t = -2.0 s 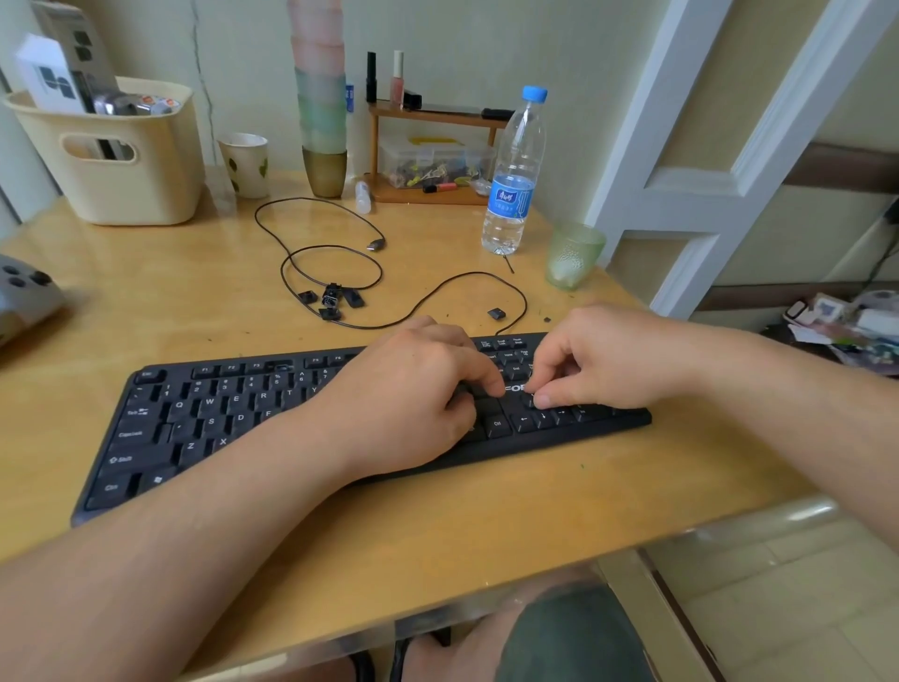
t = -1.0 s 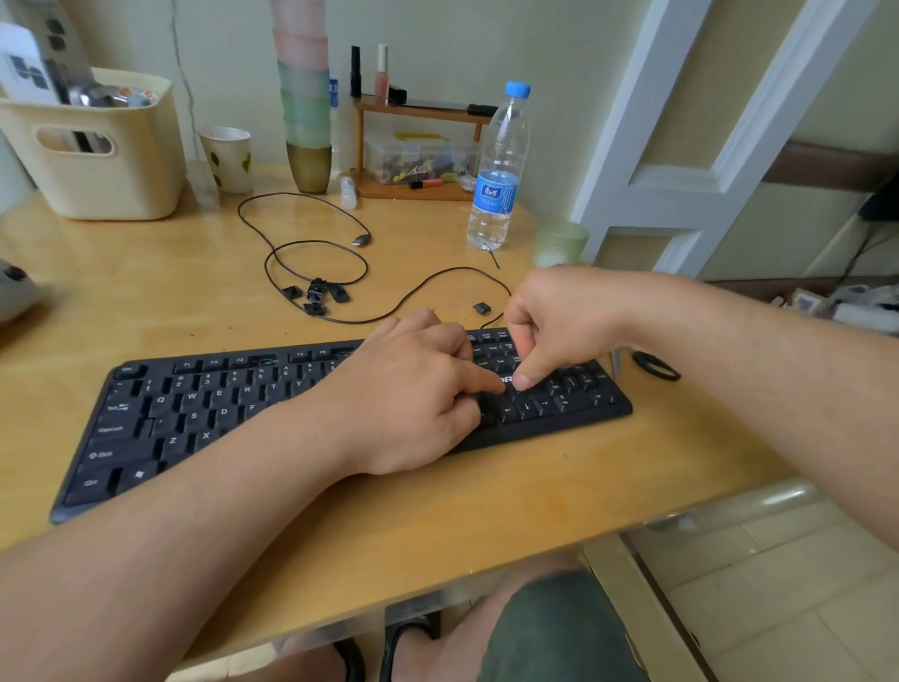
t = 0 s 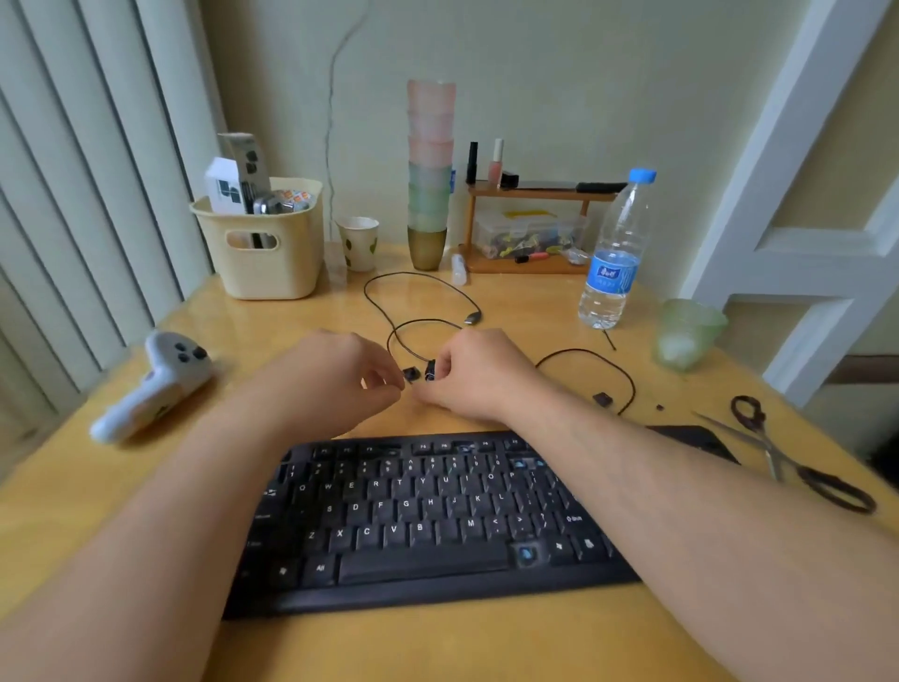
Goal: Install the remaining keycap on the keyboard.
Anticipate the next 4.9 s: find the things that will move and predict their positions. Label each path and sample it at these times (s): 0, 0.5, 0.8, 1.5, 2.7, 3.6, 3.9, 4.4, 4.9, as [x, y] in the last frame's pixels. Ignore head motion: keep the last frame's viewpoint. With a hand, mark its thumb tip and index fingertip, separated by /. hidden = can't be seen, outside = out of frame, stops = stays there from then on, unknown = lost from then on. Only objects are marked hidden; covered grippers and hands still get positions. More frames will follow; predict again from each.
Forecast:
black square Alt keycap: [456, 372] [462, 356] [468, 356] [475, 365] hidden [522, 556] stops
left hand: [397, 387]/[405, 390] [468, 380]/[461, 357] [458, 375]/[459, 359] [475, 383]/[477, 350] [493, 444]/[498, 429] [517, 537]/[484, 500] [522, 541]/[481, 505] [517, 545]/[466, 490] [498, 463]/[442, 449]
right hand: [417, 389]/[443, 395] [466, 366]/[457, 356] [475, 377]/[465, 347] [482, 362]/[461, 343] [536, 532]/[537, 510] [526, 559]/[539, 555] [522, 546]/[534, 542] [518, 548]/[529, 518] [516, 529]/[540, 506]

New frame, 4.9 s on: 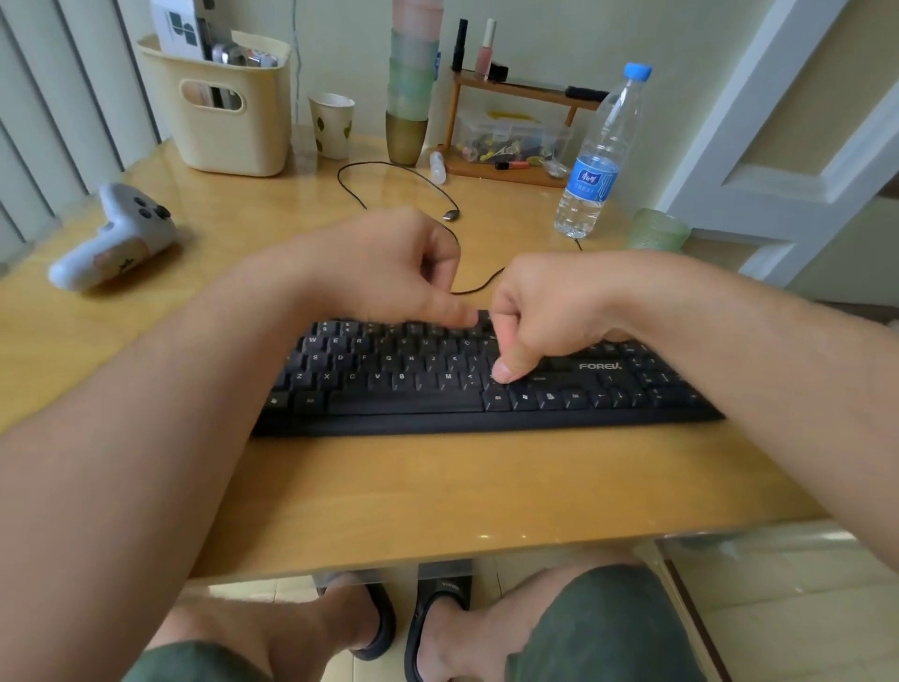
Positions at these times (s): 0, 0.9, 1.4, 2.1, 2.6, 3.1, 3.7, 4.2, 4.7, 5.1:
wide black backspace keycap: hidden [432, 260] [447, 256] [460, 255] [465, 241] [472, 249] [463, 255] [581, 240] [572, 270] [560, 278]
left hand: [479, 321]/[426, 306] [399, 272]/[399, 275] [388, 281]/[389, 283] [456, 278]/[450, 247] [458, 269]/[447, 246] [469, 255]/[450, 237] [457, 264]/[447, 246] [447, 274]/[447, 256] [564, 279]/[554, 291] [547, 285]/[545, 295]
right hand: [488, 381]/[512, 363] [460, 259]/[457, 259] [459, 266]/[453, 265] [472, 260]/[466, 248] [476, 257]/[468, 219] [477, 253]/[469, 227] [458, 281]/[448, 240] [562, 267]/[568, 233] [543, 303]/[542, 267] [563, 273]/[562, 246]

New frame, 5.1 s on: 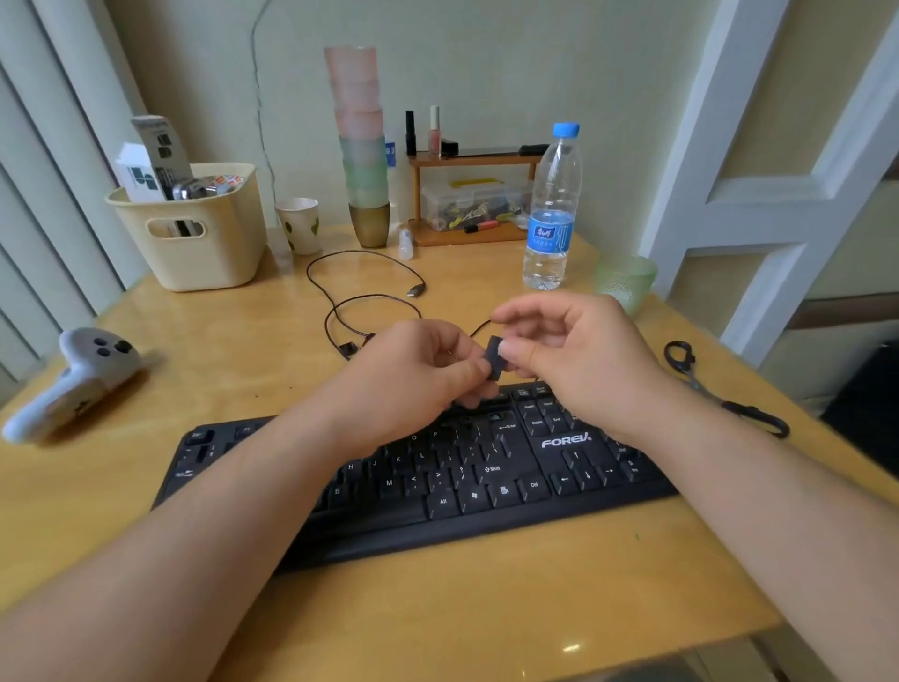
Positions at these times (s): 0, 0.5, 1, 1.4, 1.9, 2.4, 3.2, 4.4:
wide black backspace keycap: [494, 357] [494, 362] [486, 363] [481, 372] [487, 409] stops
left hand: [487, 365]/[487, 375] [480, 346]/[480, 359] [464, 356]/[467, 364] [460, 354]/[461, 366] [472, 406]/[479, 398] [477, 401]/[485, 395] [476, 403]/[492, 401] [445, 410]/[479, 397]
right hand: [504, 348]/[493, 324] [486, 336]/[489, 313] [479, 371]/[476, 356] [481, 382]/[480, 372] [494, 401]/[486, 405] [506, 407]/[499, 407] [512, 406]/[492, 409] [528, 371]/[476, 388]

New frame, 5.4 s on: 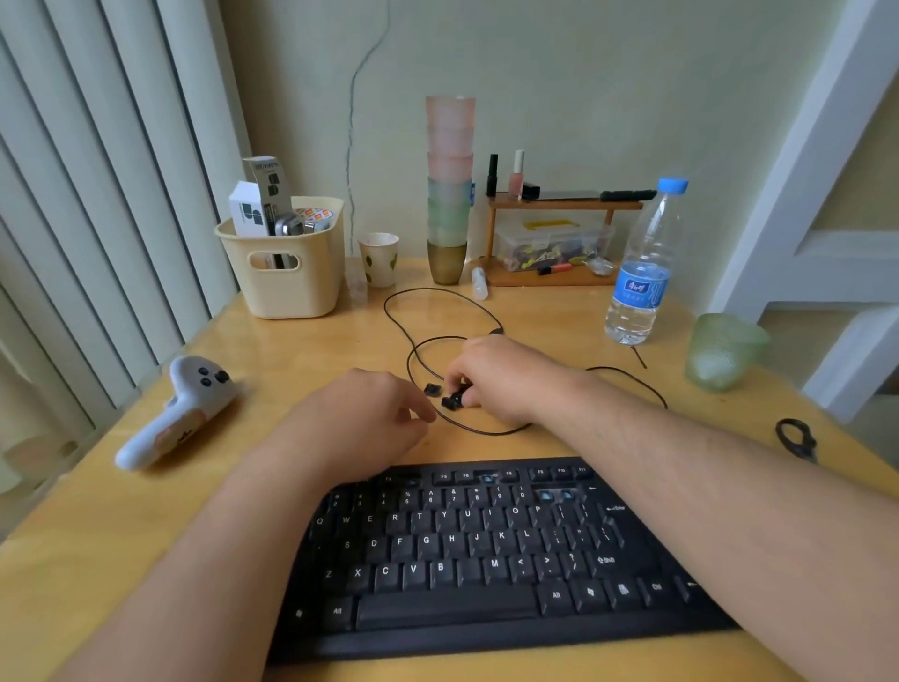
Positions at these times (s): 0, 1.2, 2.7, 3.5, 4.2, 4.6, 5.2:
small black symbol keycap: [459, 392] [507, 380] [524, 388] [548, 491] stops
left hand: [424, 415]/[438, 413] [506, 401]/[510, 370] [512, 389]/[510, 396] [513, 461]/[520, 460] [522, 488]/[553, 485] [527, 489]/[556, 485] [519, 472]/[551, 468]
right hand: [462, 398]/[447, 391] [516, 379]/[495, 360] [512, 399]/[506, 392] [547, 499]/[548, 486] [548, 498]/[553, 492] [549, 491]/[553, 474] [546, 475]/[552, 456]

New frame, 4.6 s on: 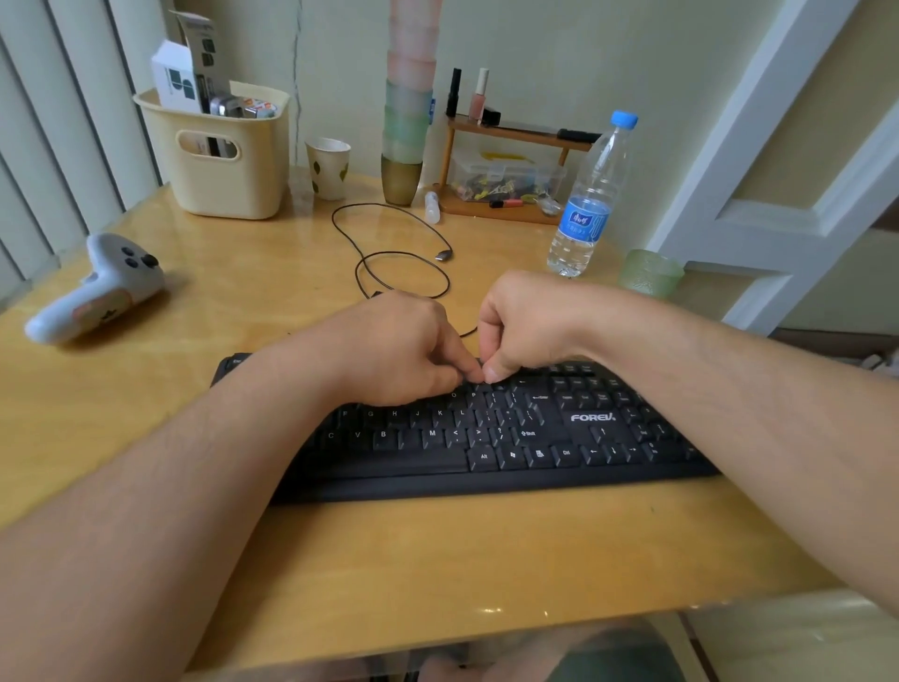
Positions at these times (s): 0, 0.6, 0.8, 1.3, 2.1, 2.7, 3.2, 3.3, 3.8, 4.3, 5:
small black function keycap: hidden hidden hidden [423, 302] [419, 293] [464, 320] [474, 292] [448, 278] [424, 280] [446, 310] [429, 369]
left hand: [465, 376]/[491, 373] [460, 361]/[488, 359] [413, 307]/[437, 312] [354, 284]/[372, 286] [386, 298]/[398, 292] [451, 331]/[454, 309] [390, 289]/[398, 287] [418, 275]/[418, 281] [417, 272]/[408, 293] [414, 295]/[408, 302] [414, 336]/[409, 337]
right hand: [484, 382]/[490, 366] [483, 368]/[490, 351] [487, 336]/[498, 322] [449, 282]/[435, 275] [423, 294]/[401, 288] [461, 340]/[462, 312] [475, 295]/[455, 292] [451, 278]/[426, 271] [424, 292]/[417, 282] [449, 320]/[451, 315] [432, 371]/[435, 361]

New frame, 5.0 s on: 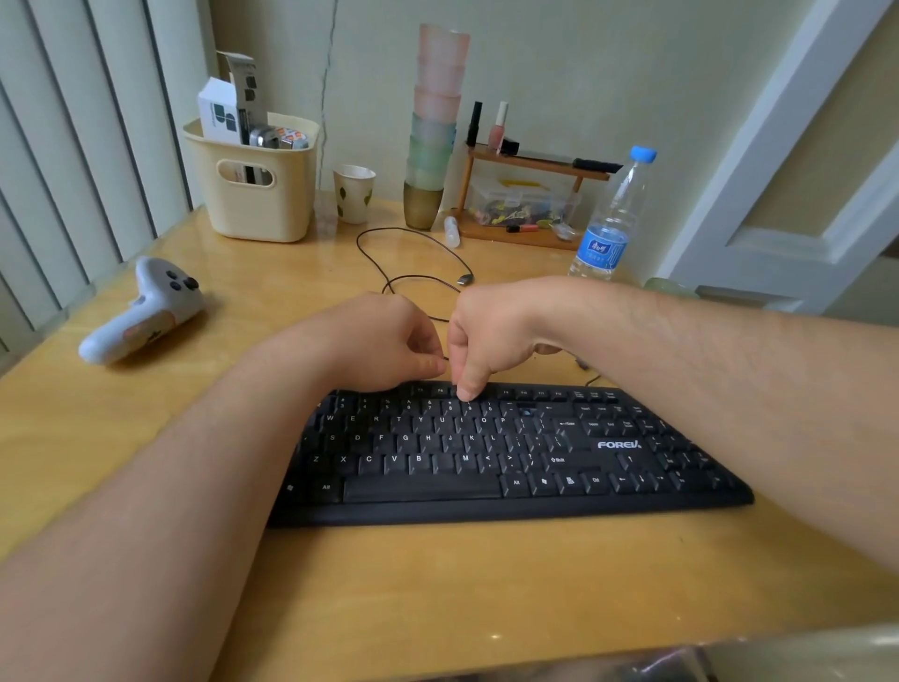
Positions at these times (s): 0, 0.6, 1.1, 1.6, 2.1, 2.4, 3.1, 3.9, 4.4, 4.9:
left hand: [445, 361]/[440, 363] [451, 378]/[442, 375] [448, 369]/[448, 371] [446, 369]/[444, 369] [449, 375]/[447, 372] [456, 376]/[444, 373] [459, 382]/[444, 381] [458, 387]/[441, 385] [464, 384]/[449, 381] [376, 309]/[378, 312]
right hand: [462, 396]/[466, 386] [464, 387]/[468, 380] [457, 394]/[461, 390] [457, 396]/[459, 390] [458, 391]/[462, 388] [456, 394]/[461, 383] [463, 395]/[460, 387] [461, 390]/[458, 387] [479, 366]/[479, 359] [446, 311]/[428, 304]

